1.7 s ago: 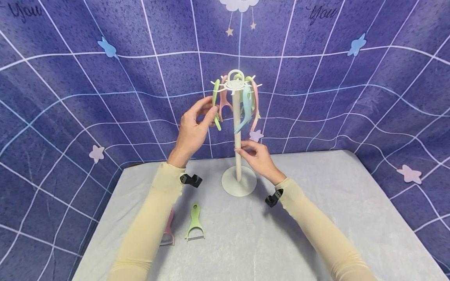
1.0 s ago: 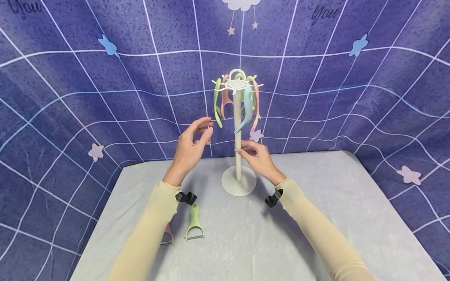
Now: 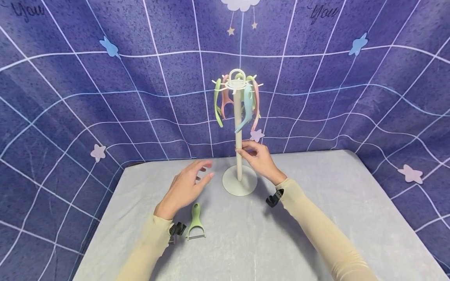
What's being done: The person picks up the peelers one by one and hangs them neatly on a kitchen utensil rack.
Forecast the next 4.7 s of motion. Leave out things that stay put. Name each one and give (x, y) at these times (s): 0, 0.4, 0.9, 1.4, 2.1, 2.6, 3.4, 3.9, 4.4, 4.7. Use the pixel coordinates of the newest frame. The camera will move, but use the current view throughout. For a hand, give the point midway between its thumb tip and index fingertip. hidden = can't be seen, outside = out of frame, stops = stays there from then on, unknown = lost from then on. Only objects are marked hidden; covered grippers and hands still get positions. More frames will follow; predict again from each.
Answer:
green peeler: (196, 220) (196, 220) (196, 220) (197, 221) (197, 221) (197, 220) (202, 205) (207, 181) (209, 166) (210, 154)
left hand: (208, 168) (200, 185) (191, 200) (190, 213) (191, 216) (190, 217) (195, 204) (202, 180) (205, 164) (205, 154)

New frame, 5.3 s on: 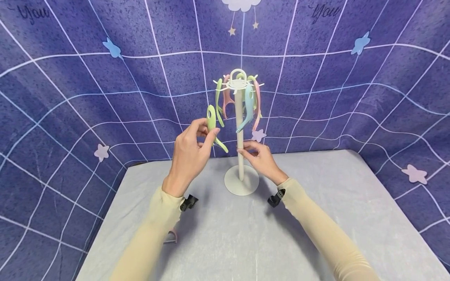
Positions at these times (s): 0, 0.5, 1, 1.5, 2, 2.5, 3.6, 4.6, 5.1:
green peeler: (213, 127) (217, 114) (220, 106) stops
pink peeler: (172, 236) (172, 236) (172, 236) (172, 236) (172, 236) (172, 236) (172, 236) (172, 236) (172, 224)
left hand: (209, 126) (213, 112) (216, 104) (219, 106) (219, 108) (217, 112) (205, 158) (179, 201) (169, 219)

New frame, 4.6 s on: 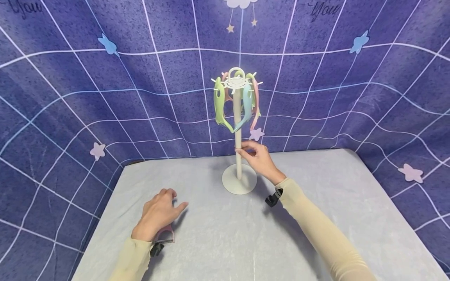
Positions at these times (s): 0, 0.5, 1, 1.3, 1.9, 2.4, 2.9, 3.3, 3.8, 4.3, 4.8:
pink peeler: (169, 229) (169, 224) (170, 222) (170, 222) (171, 222) (178, 214) (189, 198) (198, 182) (213, 161) (221, 142) (228, 119)
left hand: (176, 200) (166, 219) (164, 222) (164, 222) (164, 221) (171, 215) (184, 200) (194, 186) (209, 167) (217, 149) (224, 127)

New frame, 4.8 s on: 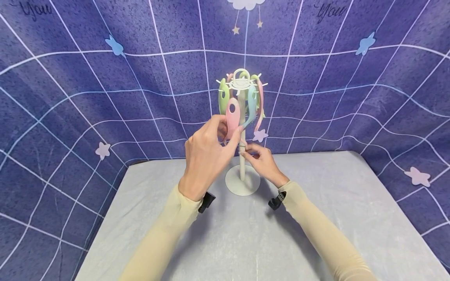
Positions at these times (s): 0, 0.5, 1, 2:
pink peeler: (233, 120) (238, 110) stops
left hand: (229, 128) (234, 117) (235, 118) (230, 122)

